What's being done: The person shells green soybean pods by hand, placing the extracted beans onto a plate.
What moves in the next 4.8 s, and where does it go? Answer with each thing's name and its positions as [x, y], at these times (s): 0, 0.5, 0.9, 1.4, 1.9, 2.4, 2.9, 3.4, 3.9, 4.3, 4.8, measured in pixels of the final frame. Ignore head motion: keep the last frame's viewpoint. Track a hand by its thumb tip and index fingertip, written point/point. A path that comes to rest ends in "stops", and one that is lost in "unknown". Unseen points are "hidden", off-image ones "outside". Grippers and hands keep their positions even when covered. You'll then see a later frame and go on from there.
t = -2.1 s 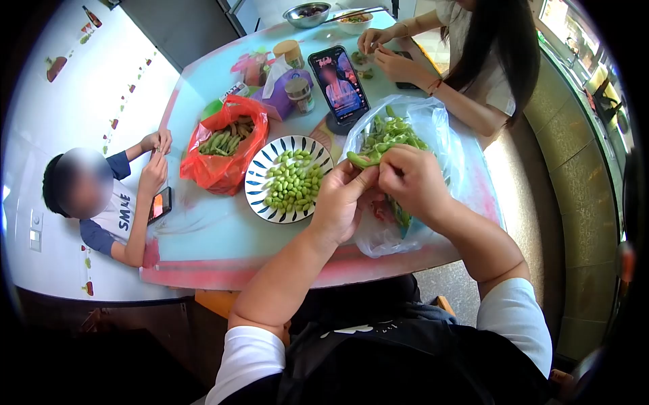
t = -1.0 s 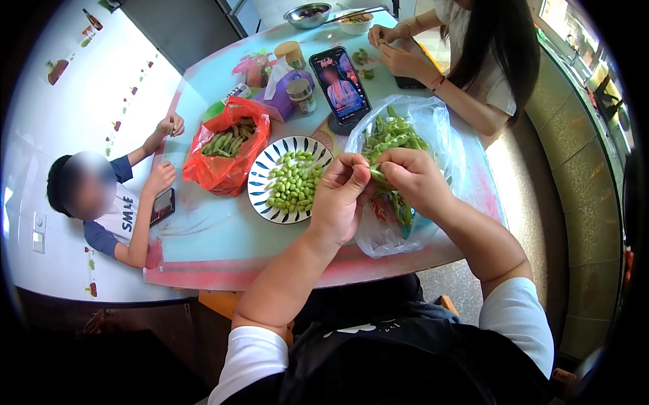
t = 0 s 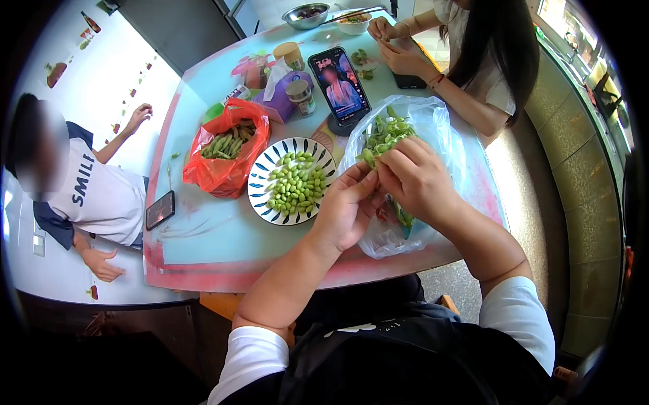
green soybean pod: [371, 161] [368, 166] [366, 174] [375, 181] [382, 176] hidden hidden hidden hidden hidden hidden
shelled green soybeans: hidden hidden hidden hidden hidden hidden [371, 181] [372, 180] [359, 186] [349, 191] [355, 190]
left hand: [371, 169]/[377, 161] [373, 172]/[381, 163] [351, 158]/[356, 169] [362, 176]/[363, 181] [374, 169]/[375, 169] [352, 157]/[364, 143] [380, 187]/[370, 162] [366, 178]/[370, 181] [352, 180]/[365, 172] [346, 193]/[353, 182] [354, 197]/[354, 181]
right hand: [382, 172]/[391, 168] [380, 177]/[384, 173] [378, 184]/[385, 176] [377, 183]/[380, 186] [388, 172]/[389, 168] [403, 148]/[408, 144] [397, 154]/[393, 145] [381, 181]/[372, 169] [367, 180]/[357, 168] [358, 193]/[352, 184] [361, 192]/[361, 185]

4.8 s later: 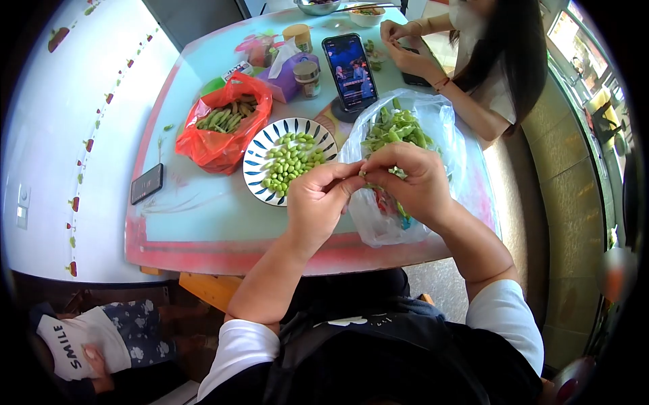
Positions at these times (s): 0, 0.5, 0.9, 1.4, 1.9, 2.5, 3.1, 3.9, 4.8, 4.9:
shelled green soybeans: [363, 174] [345, 170] [331, 166] [315, 163] [296, 176] [274, 193] hidden hidden hidden hidden
single green soybean: hidden hidden hidden [174, 227] [174, 227] [174, 227] [240, 209] [384, 174] [362, 161] [363, 162]
left hand: [361, 181]/[362, 166] [346, 169]/[343, 164] [289, 161]/[287, 161] [306, 150]/[310, 156] [328, 181]/[328, 187] [265, 191]/[260, 187] [183, 229]/[179, 225] [385, 173]/[385, 172] [359, 150]/[370, 149] [362, 152]/[371, 151]
right hand: [369, 176]/[370, 169] [376, 173]/[375, 164] [404, 153]/[404, 146] [395, 157]/[398, 148] [340, 195]/[339, 190] [285, 197]/[280, 185] [321, 139]/[317, 131] [401, 174]/[406, 165] [412, 159]/[409, 146] [412, 156]/[409, 142]

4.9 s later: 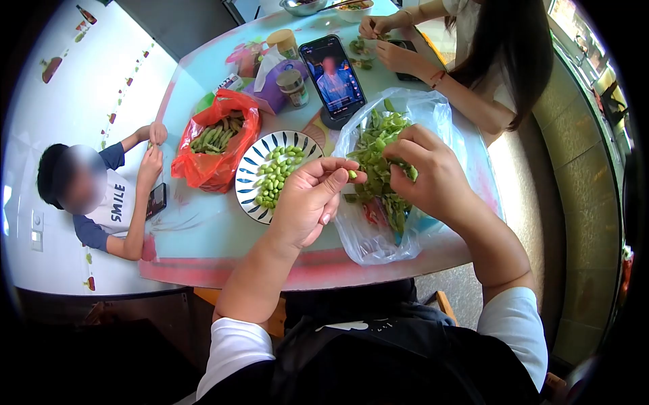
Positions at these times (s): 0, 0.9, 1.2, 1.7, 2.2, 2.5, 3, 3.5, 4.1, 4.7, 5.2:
shelled green soybeans: hidden [336, 196] [349, 196] [360, 199] [371, 203] [367, 197] [368, 196] hidden hidden hidden hidden
left hand: [340, 171]/[353, 166] [293, 149]/[347, 153] [295, 150]/[352, 146] [350, 176]/[368, 179] [375, 207]/[367, 200] [368, 203]/[362, 191] [361, 185]/[360, 190] [374, 197]/[371, 192] [370, 207]/[362, 210] [382, 218]/[379, 206] [384, 211]/[382, 202]
right hand: [398, 169]/[393, 154] [386, 172]/[389, 161] [371, 191]/[365, 174] [373, 196]/[370, 181] [375, 192]/[377, 195] [387, 182]/[387, 171] [369, 208]/[373, 191] [379, 195]/[377, 185] [383, 214]/[382, 202] [388, 187]/[389, 171] [403, 159]/[398, 164]

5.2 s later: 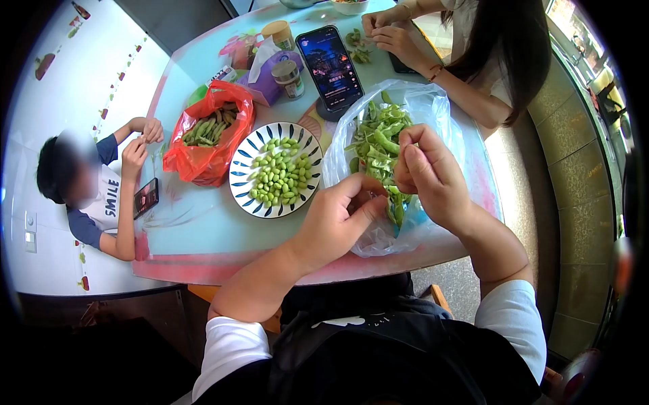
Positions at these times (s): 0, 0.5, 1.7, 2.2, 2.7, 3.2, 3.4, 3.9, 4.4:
shelled green soybeans: hidden hidden [343, 176] [368, 188] [361, 182] [355, 177] hidden hidden hidden
left hand: [384, 204]/[381, 194] [364, 191]/[360, 173] [272, 137]/[343, 137] [304, 149]/[363, 138] [362, 190]/[363, 175] [358, 184]/[354, 174] [355, 179]/[357, 181] [358, 186]/[356, 197] [356, 180]/[369, 165]
right hand: [404, 151]/[399, 155] [418, 121]/[377, 148] [391, 177]/[402, 186] [373, 194]/[366, 174] [376, 183]/[377, 173] [391, 166]/[389, 155] [393, 170]/[384, 151] [398, 183]/[388, 172] [388, 180]/[395, 166]

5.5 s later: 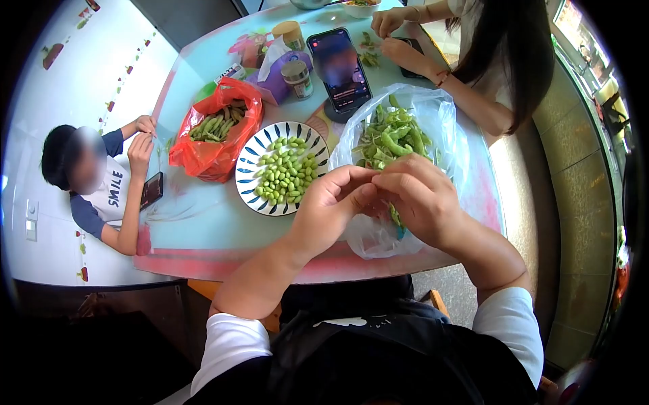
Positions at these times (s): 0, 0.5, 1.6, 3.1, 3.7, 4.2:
shelled green soybeans: hidden [377, 188] hidden hidden [330, 159] hidden
left hand: [371, 189]/[382, 178] [377, 194]/[374, 192] [366, 191]/[368, 209] [369, 182]/[384, 197] [335, 164]/[340, 165] [295, 146]/[307, 146]
right hand: [387, 197]/[382, 181] [388, 195]/[384, 185] [383, 206]/[384, 196] [387, 199]/[385, 185] [388, 175]/[394, 168] [394, 173]/[386, 156]

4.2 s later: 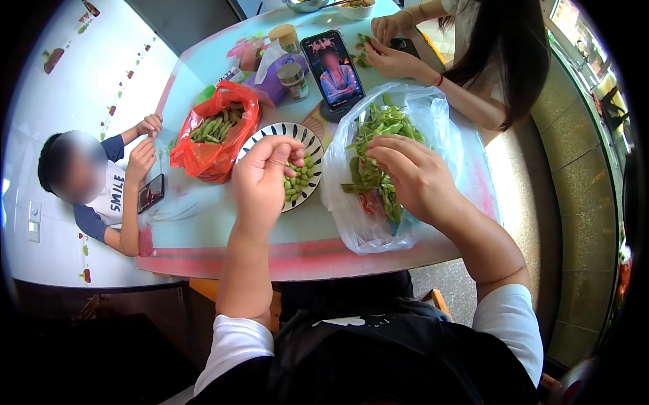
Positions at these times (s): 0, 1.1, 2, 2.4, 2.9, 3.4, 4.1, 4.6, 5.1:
dark green soybean pod: hidden hidden hidden hidden [269, 142] [354, 177] [365, 198] [361, 195] [362, 205]
left hand: [288, 144]/[300, 144] [390, 178]/[387, 159] [312, 104]/[296, 57] [230, 110]/[232, 103] [298, 143]/[293, 133] [364, 185]/[359, 174] [366, 206]/[364, 194] [367, 211]/[356, 191] [369, 219]/[359, 202]
right hand: [386, 169]/[377, 151] [412, 146]/[411, 139] [410, 174]/[397, 142] [390, 159]/[385, 147] [391, 159]/[384, 140] [379, 184]/[375, 174] [381, 204]/[378, 203] [379, 208]/[377, 195] [384, 210]/[383, 209]

